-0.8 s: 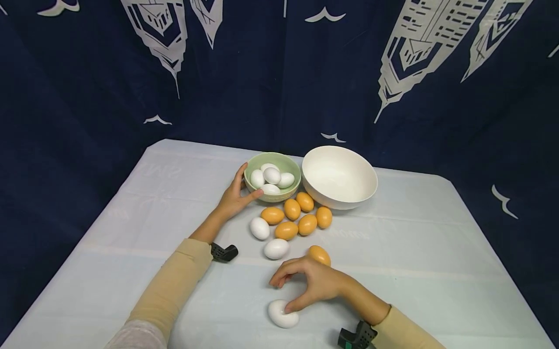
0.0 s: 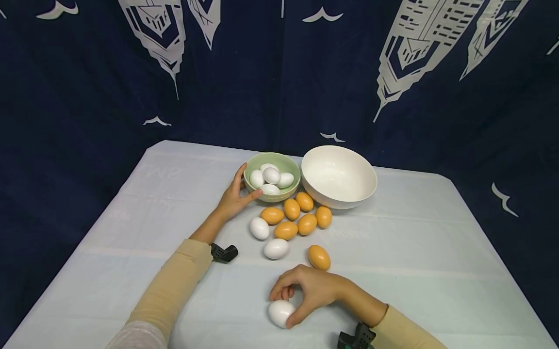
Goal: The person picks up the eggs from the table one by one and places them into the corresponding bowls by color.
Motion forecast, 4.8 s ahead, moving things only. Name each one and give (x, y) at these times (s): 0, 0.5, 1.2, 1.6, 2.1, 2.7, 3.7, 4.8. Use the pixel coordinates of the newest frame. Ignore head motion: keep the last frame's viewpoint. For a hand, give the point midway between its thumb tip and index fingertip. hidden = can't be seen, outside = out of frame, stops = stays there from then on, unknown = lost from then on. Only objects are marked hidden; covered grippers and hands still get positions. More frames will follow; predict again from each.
white egg: (282, 313) (282, 314) (282, 294) (282, 267) (284, 243) (283, 209) (279, 181) (281, 188)
right hand: (285, 314) (286, 316) (285, 295) (284, 267) (286, 241) (287, 208) (282, 180) (285, 184)

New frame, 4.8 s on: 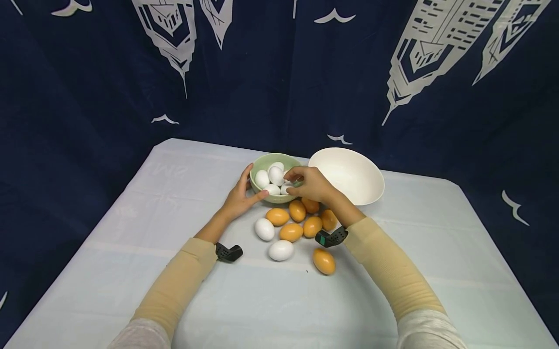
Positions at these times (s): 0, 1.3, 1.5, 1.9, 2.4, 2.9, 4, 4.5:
white egg: (281, 250) (281, 250) (281, 250) (281, 250) (281, 250) (282, 251) (283, 265) (284, 265)
right hand: (291, 185) (293, 207) (291, 212) (288, 224) (285, 238) (284, 248) (284, 267) (284, 268)

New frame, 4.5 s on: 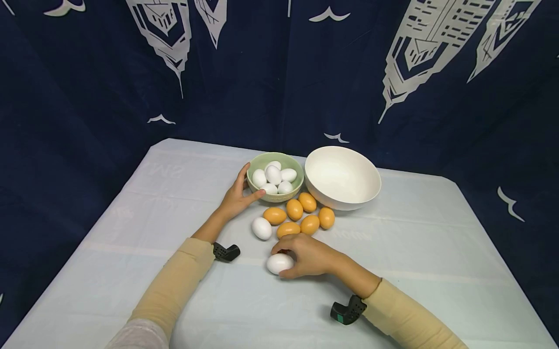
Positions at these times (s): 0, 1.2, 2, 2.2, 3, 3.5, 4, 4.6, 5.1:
white egg: (280, 264) (284, 230) (289, 203) (288, 196) (289, 175) stops
right hand: (281, 267) (285, 233) (291, 204) (290, 197) (291, 176) (292, 175) (293, 173) (295, 177) (292, 190)

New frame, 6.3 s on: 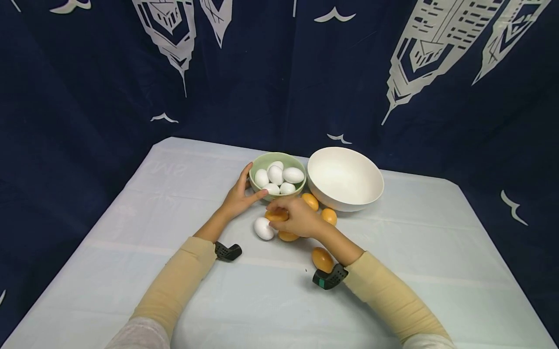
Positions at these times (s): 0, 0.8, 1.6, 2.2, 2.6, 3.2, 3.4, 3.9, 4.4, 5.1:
white egg: (264, 228) (261, 231) (260, 233) (262, 229) (265, 224) (272, 206) (275, 199) (279, 187) stops
right hand: (275, 218) (266, 230) (263, 233) (266, 231) (269, 226) (276, 208) (279, 201) (283, 186) (283, 181) (286, 182)

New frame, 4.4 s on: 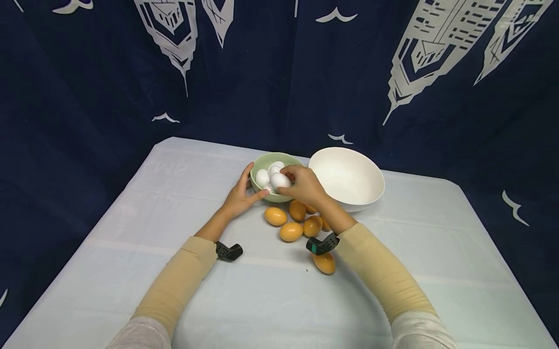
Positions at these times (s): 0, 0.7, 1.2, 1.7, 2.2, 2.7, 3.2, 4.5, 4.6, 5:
right hand: (285, 181) (287, 182) (295, 184) (310, 186) (332, 185) (360, 185) (391, 188) (383, 192) stops

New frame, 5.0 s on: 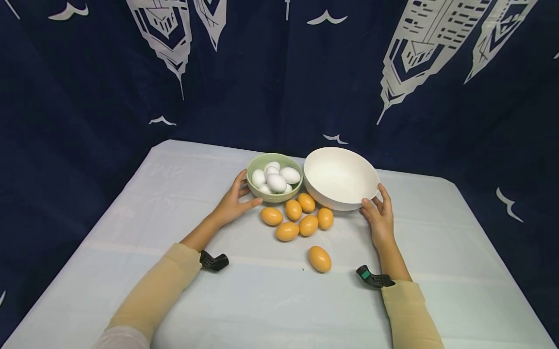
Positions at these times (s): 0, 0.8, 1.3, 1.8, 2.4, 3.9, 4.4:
brown egg: (272, 216) (272, 216) (272, 216) (271, 216) (271, 216) (287, 204) (304, 193)
left hand: (259, 183) (267, 208) (276, 214) (282, 217) (282, 217) (297, 205) (314, 193)

